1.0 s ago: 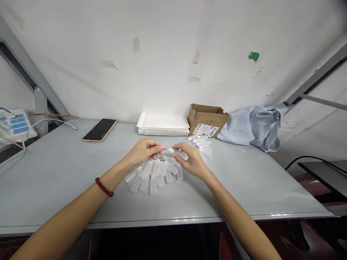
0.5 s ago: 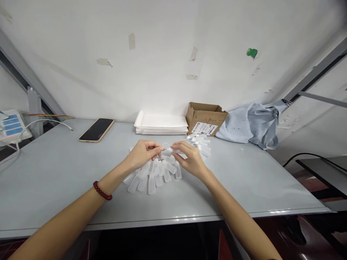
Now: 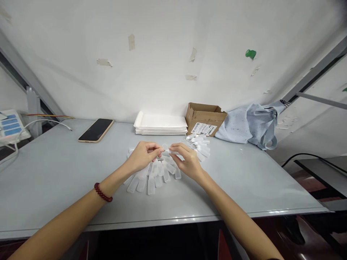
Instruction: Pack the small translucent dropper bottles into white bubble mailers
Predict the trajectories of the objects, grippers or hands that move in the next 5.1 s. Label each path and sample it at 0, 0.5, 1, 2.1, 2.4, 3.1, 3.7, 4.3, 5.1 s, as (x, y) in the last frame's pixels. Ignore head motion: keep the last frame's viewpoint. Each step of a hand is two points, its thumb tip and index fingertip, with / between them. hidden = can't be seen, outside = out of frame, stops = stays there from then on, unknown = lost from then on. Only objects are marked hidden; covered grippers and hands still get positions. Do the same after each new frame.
small translucent dropper bottle: (172, 152) (173, 151) (174, 149) (173, 152) (173, 150) (173, 151) (173, 152) (173, 151) (152, 171)
left hand: (167, 150)/(163, 155) (166, 148)/(162, 155) (163, 146)/(161, 152) (162, 149)/(161, 154) (163, 147)/(160, 155) (162, 148)/(159, 155) (163, 149)/(159, 157) (164, 146)/(160, 155) (157, 156)/(147, 160)
right hand: (173, 153)/(169, 152) (173, 152)/(170, 149) (171, 151)/(171, 149) (169, 155)/(169, 152) (170, 154)/(169, 151) (170, 153)/(168, 152) (169, 155)/(167, 152) (169, 154)/(168, 149) (194, 144)/(189, 140)

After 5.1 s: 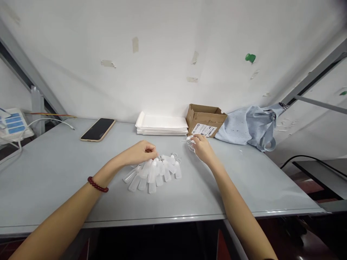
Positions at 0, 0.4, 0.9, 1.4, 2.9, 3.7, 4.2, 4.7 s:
small translucent dropper bottle: hidden (200, 155) (197, 154) (188, 151) (181, 153) stops
left hand: (158, 155)/(148, 159) (156, 145)/(154, 147) (156, 142)/(154, 139) (162, 145)/(162, 143) (168, 149)/(167, 151) stops
right hand: (194, 144)/(189, 140) (196, 149)/(197, 143) (195, 157)/(198, 157) (186, 149)/(187, 153) (181, 151)/(177, 159) (180, 151)/(177, 159) stops

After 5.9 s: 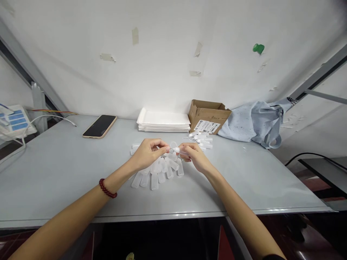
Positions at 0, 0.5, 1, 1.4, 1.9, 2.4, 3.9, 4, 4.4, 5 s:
small translucent dropper bottle: (182, 152) (181, 152) (181, 152) (182, 151) (181, 153) (170, 156) (173, 163) stops
left hand: (170, 148)/(169, 152) (170, 149)/(170, 153) (170, 149)/(171, 153) (170, 144)/(170, 149) (171, 148)/(171, 152) (164, 142)/(163, 149) (168, 148)/(171, 146) (169, 149)/(171, 148) (171, 149)/(173, 153) (171, 150)/(173, 154)
right hand: (181, 149)/(180, 156) (180, 150)/(179, 156) (180, 150)/(179, 156) (182, 147)/(180, 155) (181, 150)/(180, 156) (184, 142)/(184, 146) (188, 147)/(187, 149) (187, 148)/(186, 151) (185, 149)/(184, 151) (184, 149)/(183, 152)

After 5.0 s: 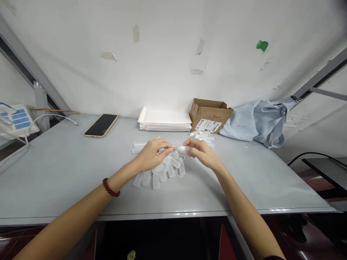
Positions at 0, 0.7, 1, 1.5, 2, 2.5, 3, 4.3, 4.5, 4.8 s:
small translucent dropper bottle: (187, 149) (187, 151) (187, 152) (186, 151) (185, 151) (186, 149) (184, 152) (183, 153) (183, 154) (175, 151)
left hand: (173, 149)/(175, 153) (173, 150)/(175, 154) (173, 151)/(175, 154) (173, 152)/(175, 156) (172, 151)/(175, 155) (172, 149)/(173, 150) (171, 151)/(174, 154) (172, 153)/(175, 156) (172, 152)/(175, 154) (166, 142)/(166, 146)
right hand: (185, 149)/(184, 151) (185, 149)/(185, 153) (185, 150)/(184, 154) (183, 151)/(183, 154) (181, 150)/(182, 153) (184, 149)/(183, 151) (181, 151)/(182, 153) (181, 153)/(182, 156) (181, 152)/(181, 155) (188, 143)/(189, 144)

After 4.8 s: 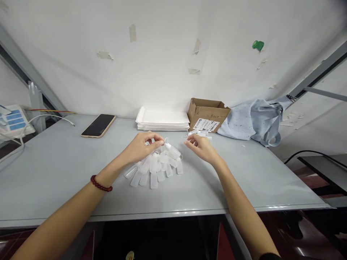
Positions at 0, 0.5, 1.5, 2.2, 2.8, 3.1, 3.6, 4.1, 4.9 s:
small translucent dropper bottle: (172, 150) (160, 161) stops
small translucent dropper bottle: hidden (202, 144) (193, 144) (177, 152) (177, 151) (178, 150) stops
left hand: (163, 142)/(164, 146) (159, 147)/(158, 152) (161, 140)/(163, 144) (167, 141)/(168, 141) (167, 143)/(168, 141) (168, 144)/(169, 142) (168, 144)/(168, 142) (169, 145)/(168, 144) (168, 147)/(169, 148)
right hand: (186, 143)/(187, 144) (204, 148)/(202, 144) (192, 145)/(193, 148) (178, 154)/(176, 156) (178, 155)/(176, 155) (179, 153)/(177, 154) (180, 150)/(178, 153) stops

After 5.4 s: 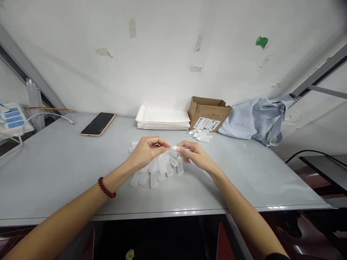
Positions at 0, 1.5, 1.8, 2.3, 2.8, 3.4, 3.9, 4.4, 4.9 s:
small translucent dropper bottle: (180, 148) (180, 147) (172, 143) (160, 143) (157, 137) (158, 135) stops
small translucent dropper bottle: hidden hidden hidden (199, 133) (199, 133) (197, 134) (195, 132) (185, 140) (185, 141)
left hand: (169, 148)/(170, 149) (170, 144)/(167, 152) (162, 137)/(160, 143) (149, 141)/(148, 146) (149, 138)/(148, 143) (152, 139)/(151, 144) (162, 139)/(163, 140) (167, 138)/(166, 145) (168, 140)/(166, 148)
right hand: (177, 149)/(176, 153) (177, 148)/(175, 152) (179, 142)/(175, 145) (209, 143)/(203, 134) (203, 139)/(196, 133) (199, 138)/(195, 133) (193, 133)/(192, 129) (184, 142)/(182, 136) (184, 144)/(181, 138)

